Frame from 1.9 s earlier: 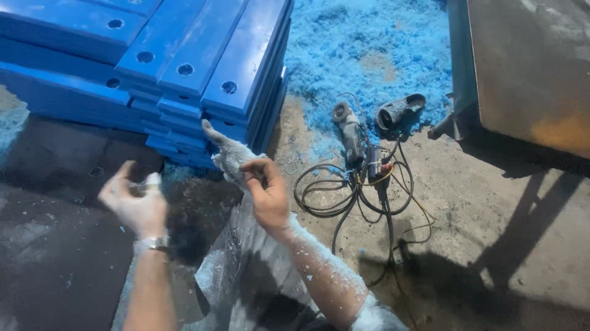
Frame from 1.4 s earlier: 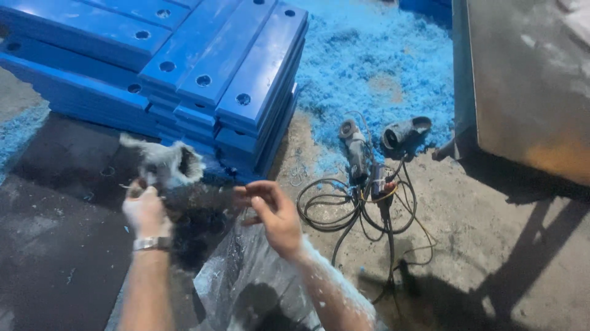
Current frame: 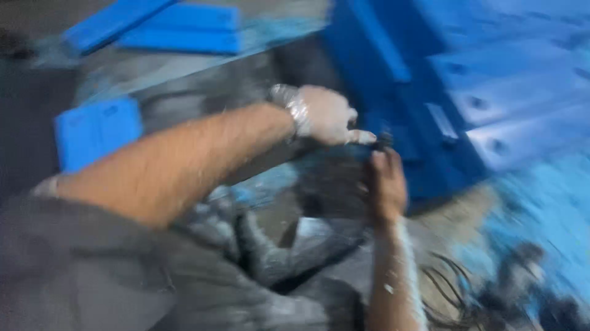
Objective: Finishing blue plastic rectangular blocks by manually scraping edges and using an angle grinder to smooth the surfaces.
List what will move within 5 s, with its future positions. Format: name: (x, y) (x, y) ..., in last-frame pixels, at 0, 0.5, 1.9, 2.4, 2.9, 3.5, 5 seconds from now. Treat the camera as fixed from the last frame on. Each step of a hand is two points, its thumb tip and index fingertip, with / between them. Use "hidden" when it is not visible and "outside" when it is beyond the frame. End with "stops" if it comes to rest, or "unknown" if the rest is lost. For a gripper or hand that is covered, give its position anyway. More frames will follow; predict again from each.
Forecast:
dark-handled deburring tool: (383, 144) (324, 170) (264, 171) (280, 154) (267, 139) (272, 145) (288, 158)
blue plastic block with two holes: (120, 138) (124, 156) (173, 142) (195, 151) (195, 150) (197, 149) (200, 159)
left hand: (365, 144)/(353, 127) (155, 159)/(136, 157) (192, 171)/(169, 146) (206, 180)/(208, 151) (232, 172)/(222, 142) (235, 171)/(223, 142) (166, 198)/(150, 169)
right hand: (381, 153)/(373, 148) (327, 171)/(323, 185) (266, 161)/(261, 173) (279, 153)/(283, 154) (269, 142)/(268, 136) (271, 146)/(278, 145) (288, 159)/(294, 162)

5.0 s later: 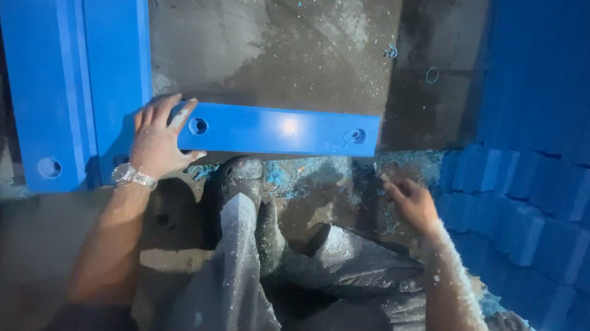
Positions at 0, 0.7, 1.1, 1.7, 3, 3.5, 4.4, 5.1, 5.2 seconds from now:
dark-handled deburring tool: (387, 181) (339, 145) (332, 131) (341, 143) (372, 183) (353, 95) (349, 226) (373, 191) (387, 185)
blue plastic block with two holes: (277, 131) (387, 133) (390, 133) (385, 132) (368, 148) (349, 38) hidden hidden hidden
blue plastic block with two holes: (39, 78) (39, 78) (39, 78) (39, 78) (39, 78) (39, 78) (85, 72) (294, 139) (293, 139)
left hand: (206, 159)/(196, 104) (310, 165)/(309, 115) (312, 166)/(309, 118) (310, 167)/(310, 116) (288, 189)/(283, 137) (191, 83)/outside (123, 117)/(47, 82) (270, 165)/(289, 118) (270, 164)/(290, 119)
right hand: (388, 188)/(389, 187) (337, 151)/(336, 140) (334, 138)/(327, 133) (340, 146)/(345, 147) (392, 171)/(375, 172) (372, 60)/(357, 70) (348, 214)/(342, 210) (369, 199)/(372, 186) (385, 195)/(390, 180)

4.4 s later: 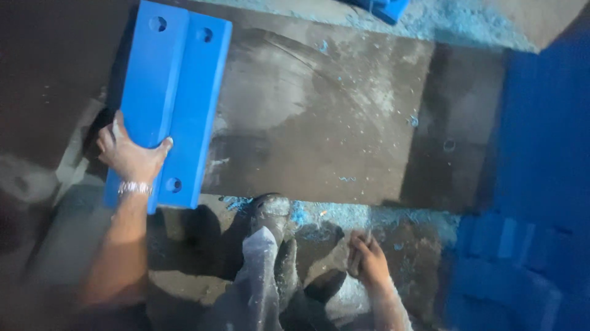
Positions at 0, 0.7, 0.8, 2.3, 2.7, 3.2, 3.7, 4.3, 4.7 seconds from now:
dark-handled deburring tool: (360, 251) (383, 218) (395, 213) (394, 172) (392, 190) (386, 168) (419, 186) (376, 210) (350, 184)
blue plastic block with two holes: (145, 106) (314, 168) (314, 167) (311, 170) (308, 170) (310, 168) (305, 173) (340, 175) (395, 183)
left hand: (170, 143)/(117, 112) (292, 189)/(310, 150) (291, 188)/(311, 151) (336, 199)/(340, 154) (330, 189)/(339, 153) (332, 195)/(340, 152) (309, 195)/(321, 153) (263, 196)/(276, 150) (321, 198)/(330, 153)
right hand: (359, 239)/(353, 236) (378, 225)/(382, 214) (394, 222)/(398, 208) (395, 172)/(400, 169) (389, 191)/(397, 192) (384, 171)/(393, 166) (411, 188)/(426, 190) (370, 214)/(377, 201) (350, 191)/(353, 183)

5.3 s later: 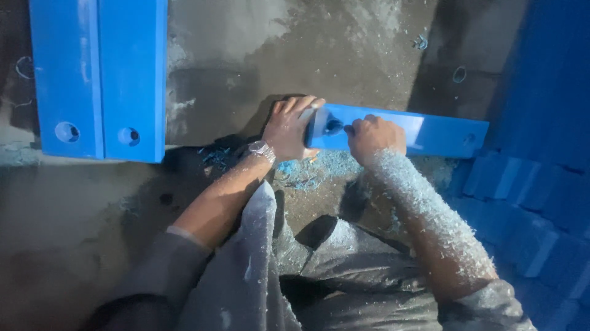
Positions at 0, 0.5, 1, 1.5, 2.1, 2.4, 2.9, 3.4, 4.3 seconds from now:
dark-handled deburring tool: (348, 129) (347, 126) (346, 123) (383, 187) (380, 188) (351, 196) outside (326, 165) (348, 193)
blue plastic block with two holes: (398, 132) (399, 129) (400, 126) (391, 145) (376, 155) (351, 159) outside outside hidden
blue plastic block with two holes: (133, 60) (133, 60) (133, 60) (133, 60) (133, 60) (133, 60) (133, 60) (143, 61) (193, 74)
left hand: (315, 155)/(321, 102) (317, 150)/(321, 99) (314, 155)/(318, 101) (310, 176)/(303, 124) (291, 187)/(279, 144) (273, 186)/(259, 142) (207, 140)/(210, 129) (203, 132)/(178, 109) (213, 122)/(161, 81)
right hand: (346, 131)/(356, 132) (326, 135)/(331, 127) (351, 125)/(365, 125) (399, 169)/(383, 175) (413, 163)/(397, 155) (367, 168)/(363, 169) outside (334, 160)/(332, 158) (341, 183)/(335, 181)

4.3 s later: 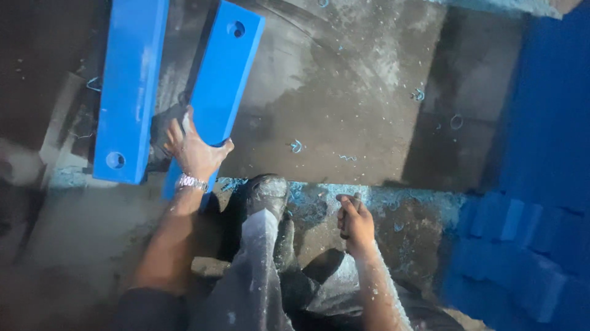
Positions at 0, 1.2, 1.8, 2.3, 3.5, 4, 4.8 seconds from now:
dark-handled deburring tool: (351, 210) (399, 176) (400, 163) hidden (396, 203) (366, 167) (357, 148)
blue plastic block with two holes: (215, 101) (318, 141) (324, 144) (314, 144) (327, 156) (409, 153) (410, 152)
left hand: (229, 142)/(187, 108) (289, 169)/(306, 129) (329, 181)/(338, 133) (314, 148)/(333, 128) (242, 169)/(240, 119) (329, 177)/(333, 135) (333, 182)/(335, 137)
right hand: (345, 200)/(339, 199) (394, 181)/(401, 169) (395, 165)/(402, 165) (375, 169)/(379, 168) (386, 206)/(389, 196) (362, 174)/(365, 162) (362, 156)/(354, 149)

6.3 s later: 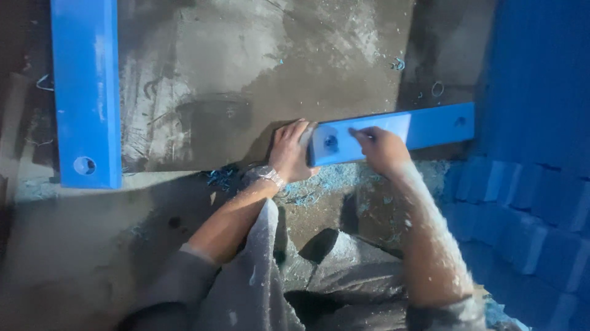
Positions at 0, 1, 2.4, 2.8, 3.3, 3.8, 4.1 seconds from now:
dark-handled deburring tool: (361, 134) (310, 98) (344, 193) (372, 151) (372, 134) (361, 153) hidden
blue plastic block with two holes: (394, 133) (298, 43) hidden hidden hidden hidden hidden
blue plastic block with two holes: (86, 81) (86, 81) (271, 144) (267, 134) (276, 139) stops
left hand: (317, 168)/(313, 129) (167, 171)/(137, 147) (249, 171)/(268, 134) (289, 167)/(294, 111) (305, 166)/(309, 117) (298, 160)/(306, 115) (298, 165)/(304, 115)
right hand: (355, 135)/(360, 138) (320, 61)/(314, 68) (340, 200)/(342, 189) (367, 157)/(370, 143) (365, 142)/(369, 130) (358, 156)/(365, 156) (350, 137)/(356, 136)

